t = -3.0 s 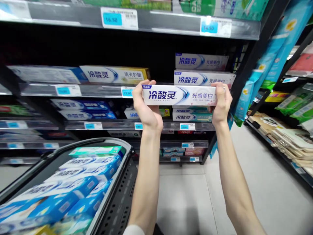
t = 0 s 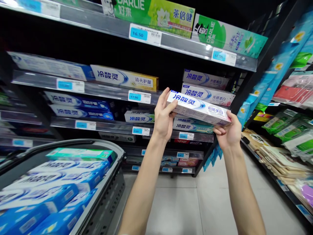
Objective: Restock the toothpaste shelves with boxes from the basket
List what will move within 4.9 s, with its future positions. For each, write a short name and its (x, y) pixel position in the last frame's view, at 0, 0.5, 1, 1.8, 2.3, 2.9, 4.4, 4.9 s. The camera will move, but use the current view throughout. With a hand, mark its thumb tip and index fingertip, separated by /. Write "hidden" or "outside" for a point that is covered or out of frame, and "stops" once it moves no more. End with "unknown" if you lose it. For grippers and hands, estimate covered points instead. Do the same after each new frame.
white and pink toothpaste box: (199, 108) (199, 111) (198, 111) (197, 111) (196, 110) (196, 110) (209, 108) (207, 110)
left hand: (177, 100)/(171, 89) (173, 95)/(173, 92) (172, 94)/(172, 92) (172, 93)/(171, 91) (171, 94)/(171, 92) (171, 93)/(171, 92) (193, 107)/(186, 91) (167, 93)/(178, 94)
right hand: (228, 110)/(223, 115) (227, 112)/(223, 114) (225, 113)/(222, 115) (224, 113)/(220, 115) (224, 113)/(221, 115) (224, 113)/(221, 116) (235, 107)/(231, 110) (229, 107)/(222, 110)

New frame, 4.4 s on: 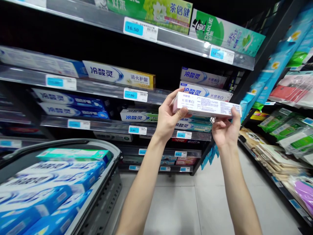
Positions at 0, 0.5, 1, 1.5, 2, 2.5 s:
white and pink toothpaste box: (206, 106) (205, 108) (207, 106) (205, 108) (199, 99) (201, 75)
left hand: (191, 105)/(184, 89) (164, 90)/(176, 92) (193, 109)/(181, 87) (178, 95)/(180, 94) (172, 95)/(171, 94) (177, 64)/(174, 70)
right hand: (233, 105)/(228, 108) (227, 105)/(220, 108) (226, 106)/(222, 109) (218, 107)/(217, 108) (212, 112)/(213, 108) (213, 108)/(210, 109)

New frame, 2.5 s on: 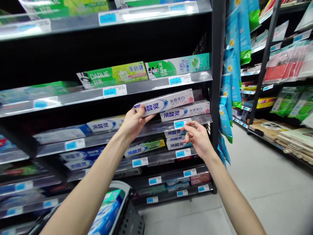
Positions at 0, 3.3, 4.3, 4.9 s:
white and pink toothpaste box: (164, 103) outside outside hidden
blue and white toothpaste box: hidden outside hidden (179, 136)
left hand: (146, 101)/(149, 104) outside unknown

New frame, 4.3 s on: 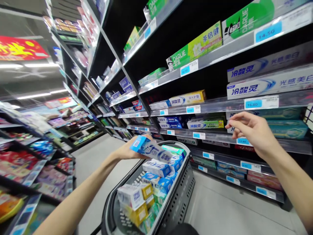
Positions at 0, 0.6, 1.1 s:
right hand: (227, 122)/(231, 123) (310, 93)/(294, 108) (240, 122)/(240, 121)

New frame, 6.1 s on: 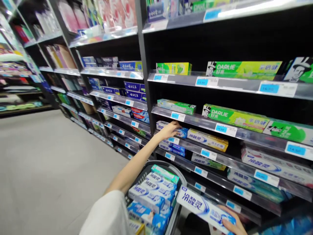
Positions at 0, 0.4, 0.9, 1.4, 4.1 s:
blue and white toothpaste box: hidden hidden (216, 192) (204, 143) (170, 127)
blue and white toothpaste box: (172, 129) (171, 132) (168, 131) (170, 131) (166, 132)

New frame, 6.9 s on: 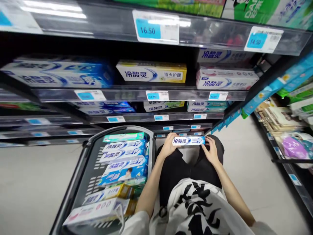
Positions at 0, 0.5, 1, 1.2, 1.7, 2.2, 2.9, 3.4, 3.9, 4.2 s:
blue and white toothpaste box: (189, 140) (194, 144) (194, 143) (193, 142) (193, 142) (194, 142) (196, 142) (191, 147) (179, 145) (194, 147)
left hand: (182, 144)/(180, 138) (184, 147)/(182, 137) (178, 143)/(180, 133) (175, 142)/(179, 134) (174, 142)/(179, 131) (175, 142)/(182, 133) (176, 143)/(182, 135) (183, 146)/(185, 139) (187, 155)/(189, 141) (185, 150)/(185, 135)
right hand: (203, 145)/(205, 138) (206, 145)/(206, 141) (210, 142)/(208, 140) (209, 141)/(207, 139) (209, 141)/(207, 139) (210, 142)/(208, 140) (204, 147)/(209, 139) (188, 153)/(197, 145) (191, 156)/(193, 145) (203, 156)/(207, 148)

